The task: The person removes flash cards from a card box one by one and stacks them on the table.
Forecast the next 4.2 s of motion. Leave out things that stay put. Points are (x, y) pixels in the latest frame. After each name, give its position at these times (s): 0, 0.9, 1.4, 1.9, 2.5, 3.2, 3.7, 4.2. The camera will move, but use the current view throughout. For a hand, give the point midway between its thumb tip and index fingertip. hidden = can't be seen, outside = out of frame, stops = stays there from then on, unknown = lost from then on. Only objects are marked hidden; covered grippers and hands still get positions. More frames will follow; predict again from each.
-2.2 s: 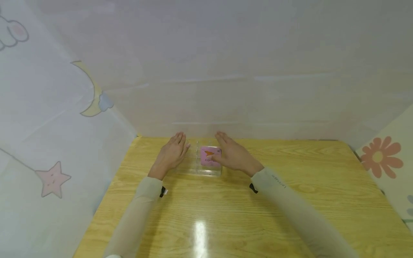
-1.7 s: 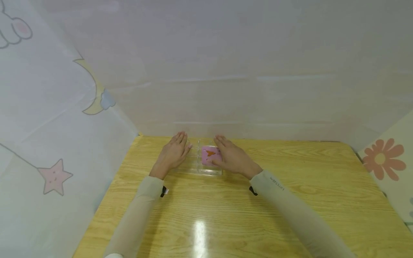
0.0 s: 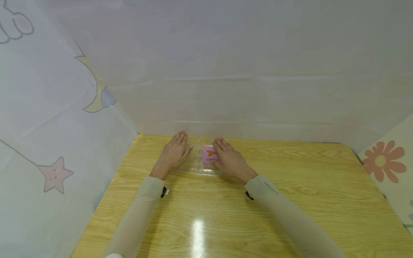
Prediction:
pink carrot flash card: (212, 155) (212, 154) (214, 148) (222, 146) (225, 148) (229, 149) (233, 152) (239, 154)

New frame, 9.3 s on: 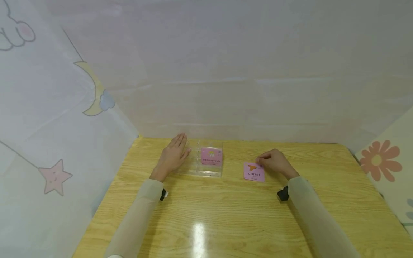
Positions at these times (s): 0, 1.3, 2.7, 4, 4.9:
right hand: (261, 161) (258, 156) (252, 152) (241, 151) (232, 152)

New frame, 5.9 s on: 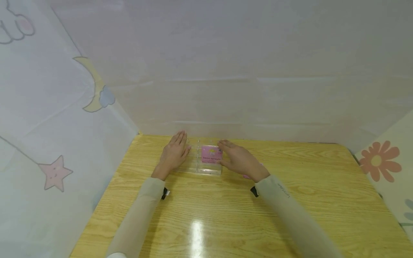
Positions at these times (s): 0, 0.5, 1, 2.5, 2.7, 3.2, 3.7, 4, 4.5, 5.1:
right hand: (222, 154) (220, 153) (218, 153) (216, 152) (216, 152) (217, 151) (218, 148) (218, 151) (219, 151) (223, 144)

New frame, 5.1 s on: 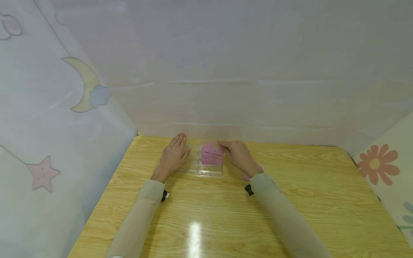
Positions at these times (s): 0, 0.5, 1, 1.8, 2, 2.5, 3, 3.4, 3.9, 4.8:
pink bean sprouts flash card: (212, 151) (218, 149) (222, 148) (235, 157) (237, 158) (242, 161) (246, 163) (249, 167) (253, 170) (254, 171)
right hand: (223, 146) (229, 142) (234, 143) (247, 149) (250, 150) (253, 153) (257, 155) (260, 158) (263, 161) (263, 163)

